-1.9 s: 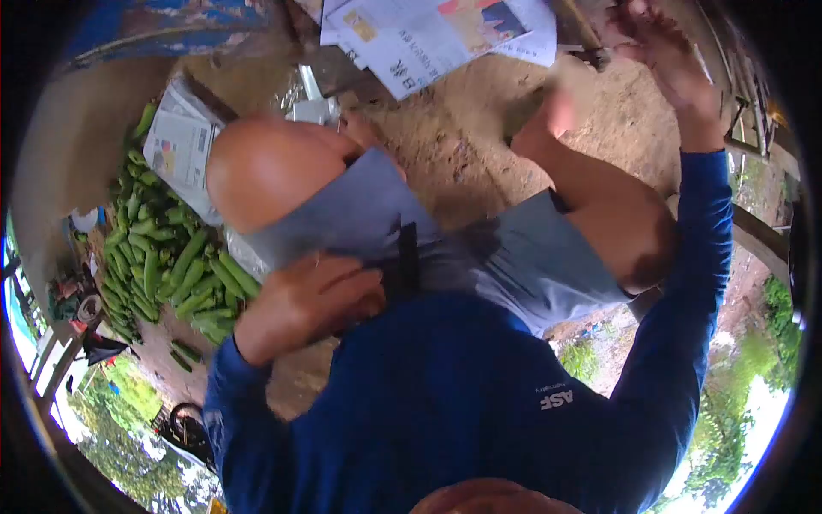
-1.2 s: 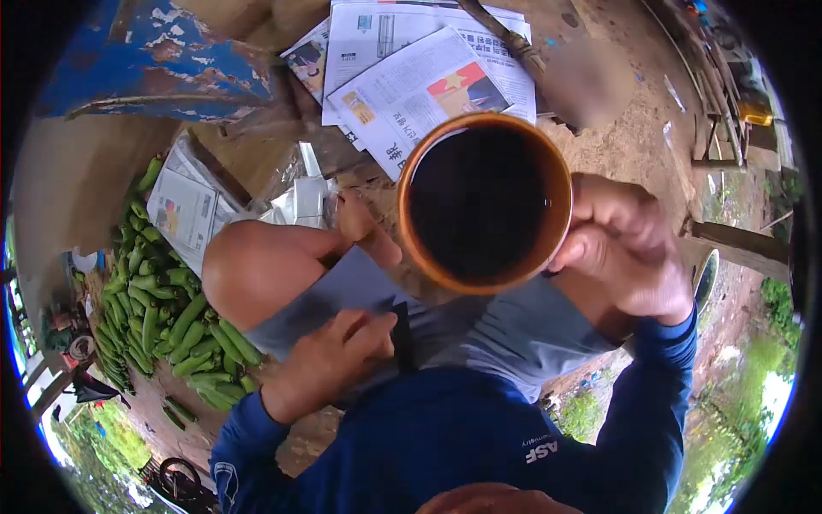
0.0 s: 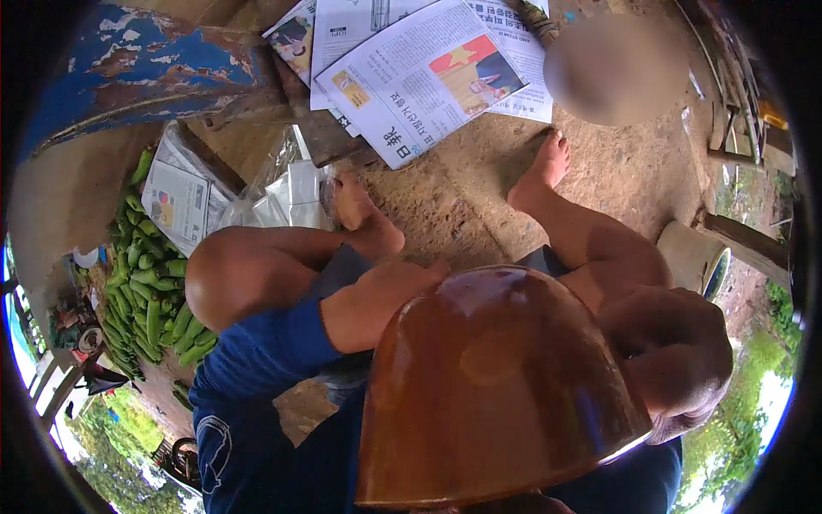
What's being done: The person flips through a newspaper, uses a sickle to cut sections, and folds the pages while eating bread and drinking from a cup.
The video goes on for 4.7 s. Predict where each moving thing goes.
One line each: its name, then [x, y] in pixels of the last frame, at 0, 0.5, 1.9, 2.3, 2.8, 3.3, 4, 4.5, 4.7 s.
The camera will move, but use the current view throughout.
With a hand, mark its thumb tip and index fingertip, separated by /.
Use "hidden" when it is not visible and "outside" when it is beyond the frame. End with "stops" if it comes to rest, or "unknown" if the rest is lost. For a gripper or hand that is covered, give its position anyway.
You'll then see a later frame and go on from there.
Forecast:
brown ceramic cup: [498, 392] [502, 365] [529, 315] [500, 376] [505, 382] [531, 323] [533, 145] [532, 118] [545, 94]
piece of bread: hidden hidden hidden hidden hidden hidden [489, 361] [472, 439] [449, 449]
left hand: [443, 319]/[446, 282] [487, 329]/[494, 283] [478, 321]/[512, 270] [467, 336]/[494, 295] [458, 333]/[482, 295] [475, 345]/[501, 308] [464, 387]/[503, 347] [434, 438]/[479, 408] [414, 440]/[437, 418]
right hand: [548, 135]/[553, 132] [563, 152]/[558, 138] [592, 389]/[600, 327] [559, 147]/[556, 139] [547, 132]/[554, 132] [611, 179]/[595, 154] [630, 218]/[602, 191] [623, 184]/[588, 155] [626, 168]/[591, 140]

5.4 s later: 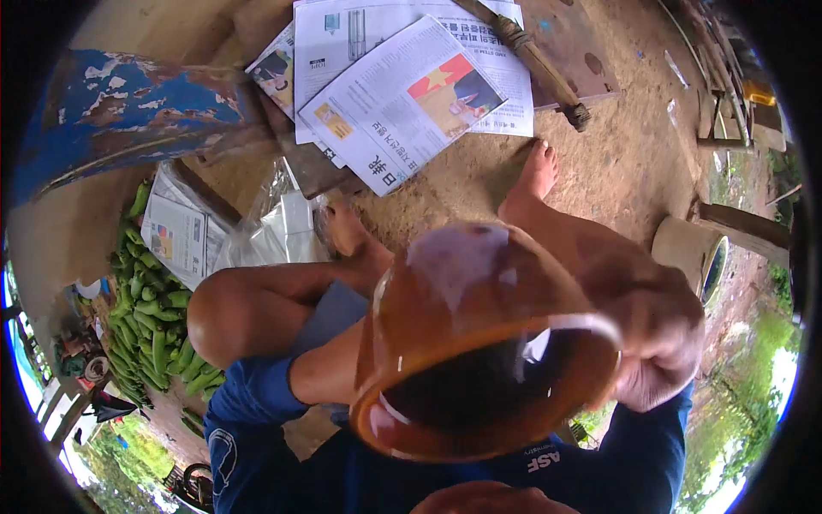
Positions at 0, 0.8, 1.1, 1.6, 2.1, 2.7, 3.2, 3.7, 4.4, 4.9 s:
brown ceramic cup: [485, 342] [503, 402] [512, 388] [581, 21] [590, 16] [588, 36] stops
piece of bread: hidden hidden hidden [481, 321] [434, 373] [506, 372] [472, 366] [491, 385] [400, 387] [291, 352]
newspaper section with red flag photo: [402, 103] [402, 103] [402, 103] [402, 103] [402, 103] [402, 103] [402, 103] [402, 105] [442, 96] [472, 105]
left hand: [452, 379]/[474, 325] [441, 372]/[467, 321] [449, 377]/[475, 318] [462, 358]/[472, 300] [412, 399]/[420, 329] [490, 440]/[413, 398] [468, 383]/[498, 343] [455, 392]/[486, 365] [384, 397]/[420, 371] [273, 292]/[339, 265]
right hand: [568, 394]/[567, 328] [528, 145]/[533, 146] [562, 209]/[553, 188] [632, 71]/[605, 74] [602, 37]/[592, 39] [600, 60]/[587, 58] [610, 73]/[606, 78] [404, 164]/[399, 174] [475, 164]/[474, 149] [616, 174]/[583, 131]

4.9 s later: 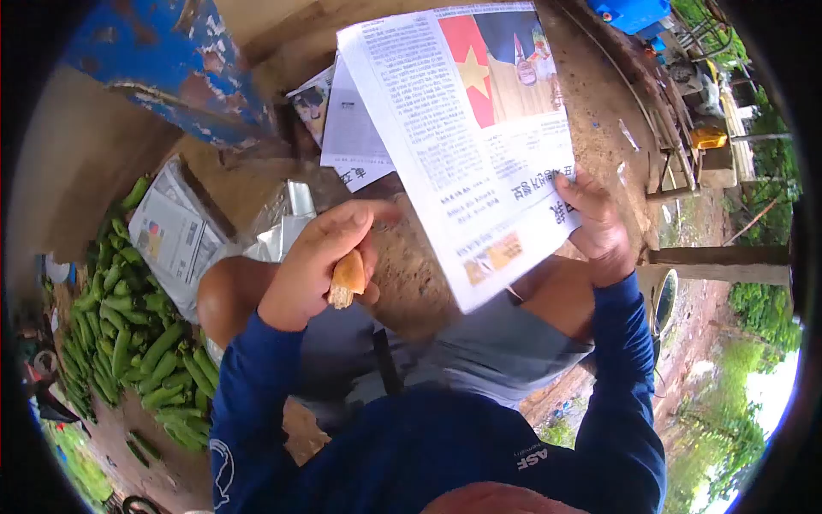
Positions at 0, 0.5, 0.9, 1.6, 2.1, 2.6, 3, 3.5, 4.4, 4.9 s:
piece of bread: [347, 278] [396, 269] hidden hidden [313, 322] [225, 250] [236, 255] [364, 319] [413, 291] [413, 299]
sickle with wooden handle: [492, 102] [492, 102] [492, 102] [492, 102] [492, 102] [492, 102] [492, 102] [478, 99] [518, 85] [521, 82]
newspaper section with red flag photo: [469, 148] [437, 170] [432, 194] [413, 173] [246, 206] [147, 223] [167, 227] stops
large newspaper sheet with bottle advertisement: [353, 118] [353, 118] [353, 118] [353, 118] [353, 118] [353, 118] [353, 118] [353, 118] [353, 118] [436, 98]
left hand: [363, 210]/[395, 217] [417, 229]/[421, 215] [439, 236]/[421, 235] [421, 261]/[393, 258] [304, 273]/[330, 287] [202, 179]/[228, 196] [238, 193]/[256, 215] [384, 287]/[376, 286] [432, 268]/[421, 255] [437, 274]/[419, 269]
right hand: [560, 176]/[541, 158] [517, 202]/[495, 188] [486, 216]/[468, 205] [486, 192]/[474, 178] [253, 166]/[242, 156] [153, 214]/[161, 207] [277, 226]/[278, 225] [479, 139]/[481, 119] [512, 110]/[514, 108] [478, 124]/[495, 125]

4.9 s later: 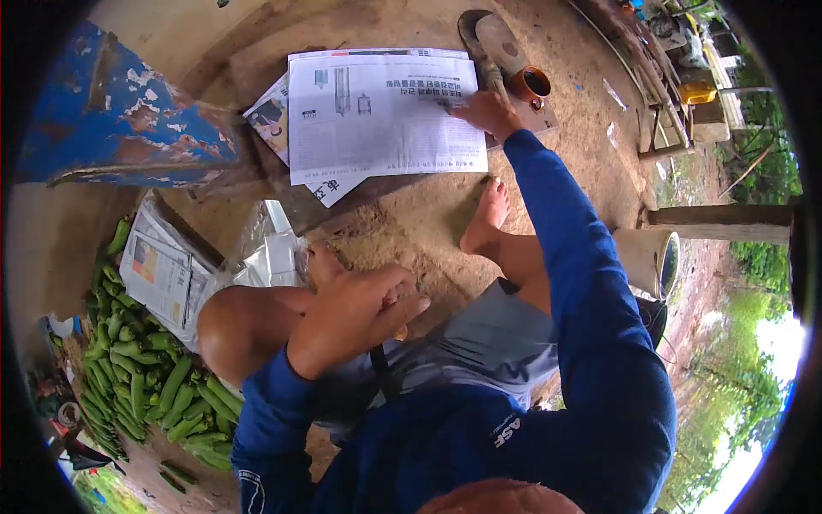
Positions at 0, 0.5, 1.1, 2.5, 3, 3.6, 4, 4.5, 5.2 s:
piece of bread: [399, 333] [396, 336] [356, 279] [301, 216] [305, 191] [315, 190] [315, 171] [314, 174] [287, 225]
sickle with wooden handle: [489, 71] [489, 71] [489, 71] [489, 71] [491, 67] [521, 72] [559, 162] [514, 217] [488, 197]
large newspaper sheet with bottle advertisement: [388, 116] [381, 115] [374, 123] [380, 64] [361, 100] [377, 131] [365, 133] [362, 131] [351, 131]
left hand: [421, 305]/[402, 300] [418, 309]/[404, 299] [354, 232]/[319, 190] [310, 183]/[288, 191] [332, 138]/[341, 147] [337, 143]/[341, 152] [333, 123]/[335, 139] [334, 119]/[330, 139] [308, 185]/[311, 192]
right hand: [452, 110]/[472, 108] [462, 102]/[470, 101] [488, 106]/[481, 93] outside [487, 90]/[495, 77] [513, 92]/[517, 83] [563, 193]/[564, 164] [544, 229]/[537, 207] [502, 223]/[502, 193]

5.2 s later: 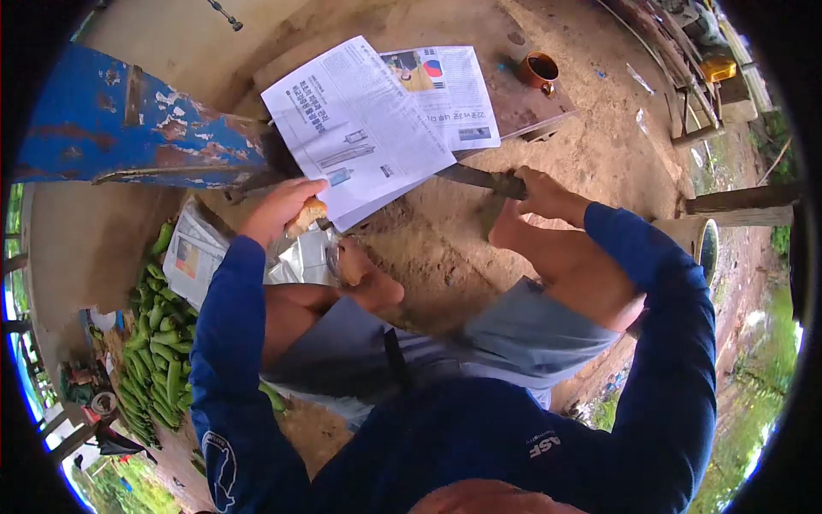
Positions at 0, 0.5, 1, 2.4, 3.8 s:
piece of bread: [306, 216] [318, 193] [332, 168] outside [361, 404]
sickle with wooden handle: [503, 185] [501, 181] [499, 178] [502, 167] [495, 170]
large newspaper sheet with bottle advertisement: [357, 128] [362, 133] [350, 125] [164, 303] [164, 303]
left hand: [323, 180]/[328, 187] [365, 174]/[347, 145] [326, 119]/[341, 145] outside [290, 286]/[275, 245]
right hand: [519, 210]/[518, 180] [513, 203]/[514, 178] [513, 199]/[508, 176] [517, 184]/[516, 159] [510, 189]/[501, 155]

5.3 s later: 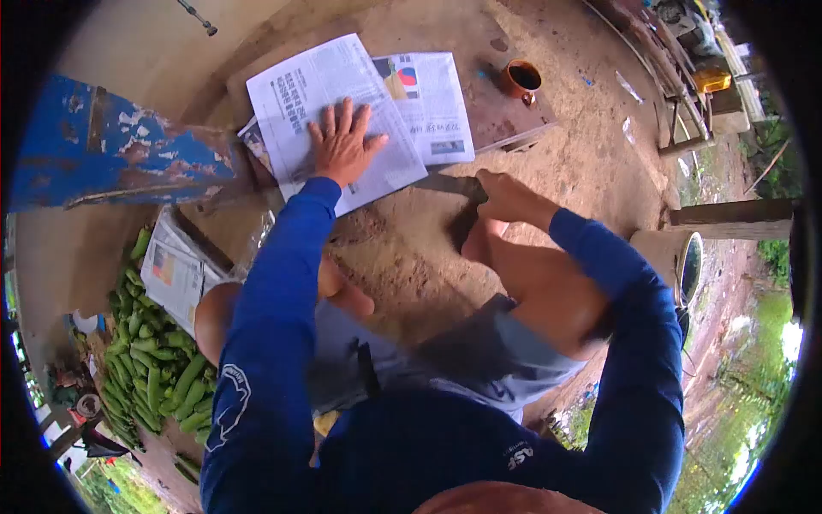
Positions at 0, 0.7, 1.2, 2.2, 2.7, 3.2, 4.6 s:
sickle with wooden handle: [471, 189] [452, 202] [481, 196] [480, 184] [488, 183] [461, 175] [482, 162]
large newspaper sheet with bottle advertisement: [334, 122] [319, 124] [312, 133] [317, 133] [325, 138] [339, 134] [352, 134]
left hand: [381, 138]/[364, 107] [368, 147]/[353, 116] [378, 157]/[362, 119] [374, 152]/[359, 114] [378, 163]/[367, 120] [392, 140]/[382, 105] [420, 137]/[411, 98]
right hand: [485, 207]/[485, 184] [469, 222]/[466, 198] [494, 214]/[492, 190] [486, 202]/[488, 177] [493, 201]/[495, 177] [467, 195]/[471, 171] [492, 183]/[496, 161]

